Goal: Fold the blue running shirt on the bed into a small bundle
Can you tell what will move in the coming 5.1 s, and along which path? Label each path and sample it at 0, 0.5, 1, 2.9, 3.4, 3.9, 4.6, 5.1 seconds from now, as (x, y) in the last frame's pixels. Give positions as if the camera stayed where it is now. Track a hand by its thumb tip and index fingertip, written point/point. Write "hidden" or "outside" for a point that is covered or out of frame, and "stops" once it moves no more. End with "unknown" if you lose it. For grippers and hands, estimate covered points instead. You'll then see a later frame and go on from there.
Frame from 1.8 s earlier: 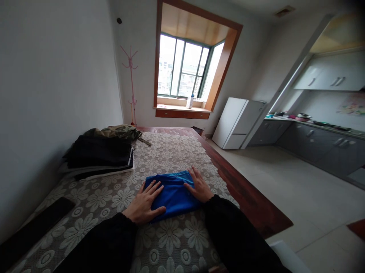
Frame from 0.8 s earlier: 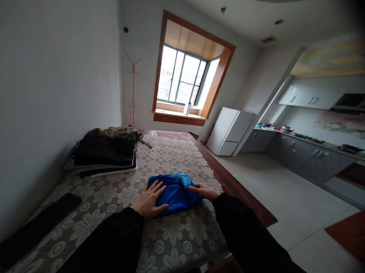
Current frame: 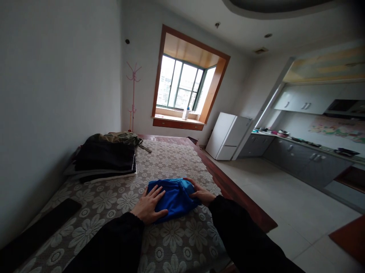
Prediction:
blue running shirt: (174, 198) (174, 197) (197, 180) (206, 177) stops
right hand: (190, 198)/(183, 180) (190, 199)/(181, 190) (212, 180)/(202, 172) (127, 164)/(130, 165) (124, 163)/(126, 156) (58, 227)/(45, 230) (77, 212)/(58, 219) (70, 215)/(43, 221)

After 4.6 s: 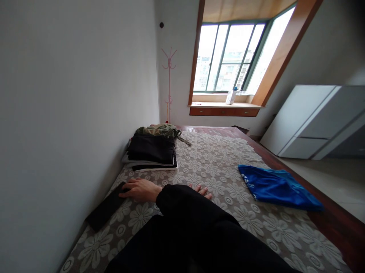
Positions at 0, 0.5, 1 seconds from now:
right hand: (132, 197)/(120, 199) (127, 198)/(111, 198) (155, 195)/(140, 198)

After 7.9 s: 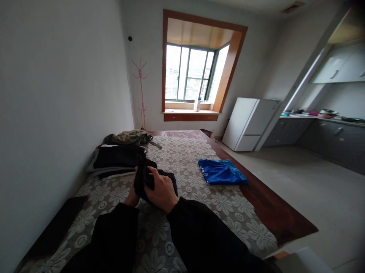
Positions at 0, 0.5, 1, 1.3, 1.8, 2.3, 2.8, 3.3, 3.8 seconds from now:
black T-shirt with chest logo: (153, 179) (171, 188) (171, 187) (171, 183) (171, 183) (170, 183) (171, 182) (178, 189) (168, 204)
right hand: (145, 185)/(146, 168) (217, 165)/(211, 162) (215, 172)/(215, 169) (213, 176)/(212, 170) (212, 170)/(209, 166) (212, 170)/(210, 165) (214, 167)/(212, 166) (237, 168)/(232, 176) (212, 167)/(215, 169)

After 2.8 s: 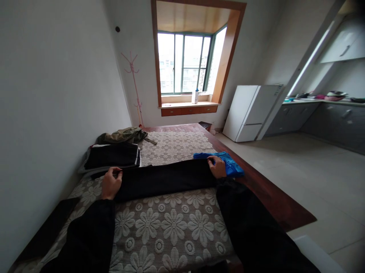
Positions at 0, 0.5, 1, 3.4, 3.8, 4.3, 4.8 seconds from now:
black T-shirt with chest logo: (165, 179) (169, 186) (163, 200) outside (175, 242) (173, 229) (172, 221)
left hand: (122, 173)/(121, 171) (92, 175)/(105, 179) (123, 174)/(120, 176) outside (138, 219)/(139, 216) (136, 190)/(136, 189) (144, 179)/(145, 171)
right hand: (209, 160)/(207, 160) (230, 161)/(226, 169) (208, 161)/(210, 163) (279, 267)/(271, 260) (228, 222)/(222, 219) (227, 220)/(225, 223) (196, 178)/(196, 168)

